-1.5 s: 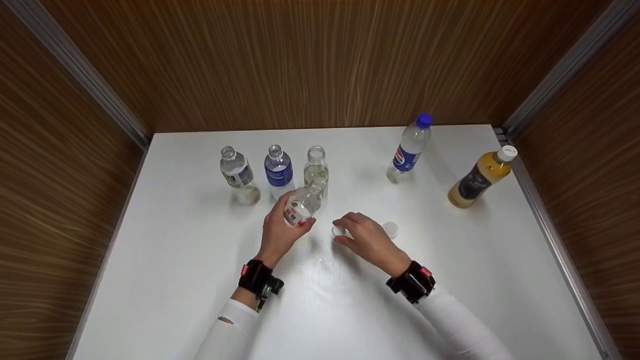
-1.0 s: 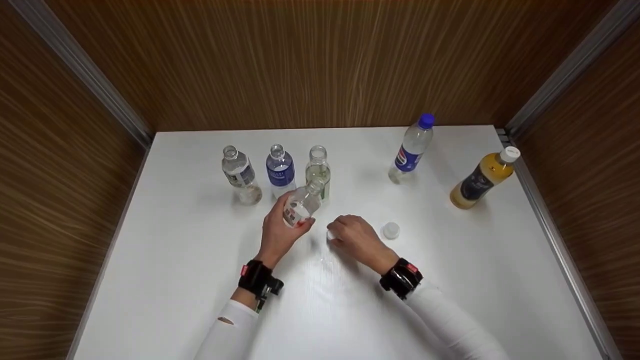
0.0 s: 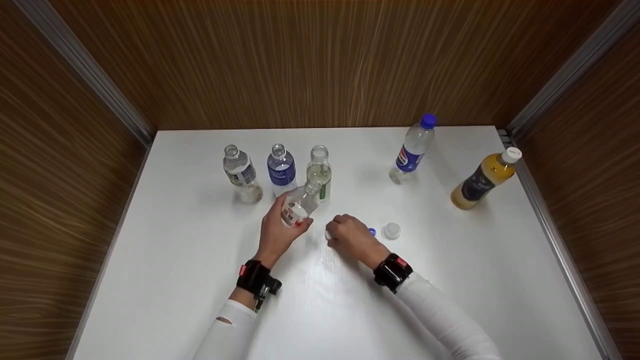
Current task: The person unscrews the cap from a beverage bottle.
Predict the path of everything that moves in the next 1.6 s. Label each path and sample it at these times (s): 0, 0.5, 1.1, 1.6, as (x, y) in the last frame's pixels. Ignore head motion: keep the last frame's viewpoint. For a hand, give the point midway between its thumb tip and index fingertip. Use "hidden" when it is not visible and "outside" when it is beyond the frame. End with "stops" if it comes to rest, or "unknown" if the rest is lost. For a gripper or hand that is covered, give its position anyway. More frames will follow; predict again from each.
clear plastic bottle with red and white label: (299, 207) (289, 205) (268, 202) (265, 199)
left hand: (308, 204) (299, 202) (278, 195) (276, 193)
right hand: (336, 236) (335, 229) (359, 215) (371, 212)

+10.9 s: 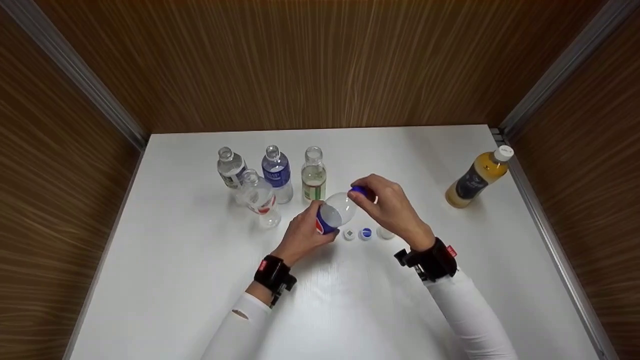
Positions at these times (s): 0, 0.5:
right hand: (356, 191) (363, 172)

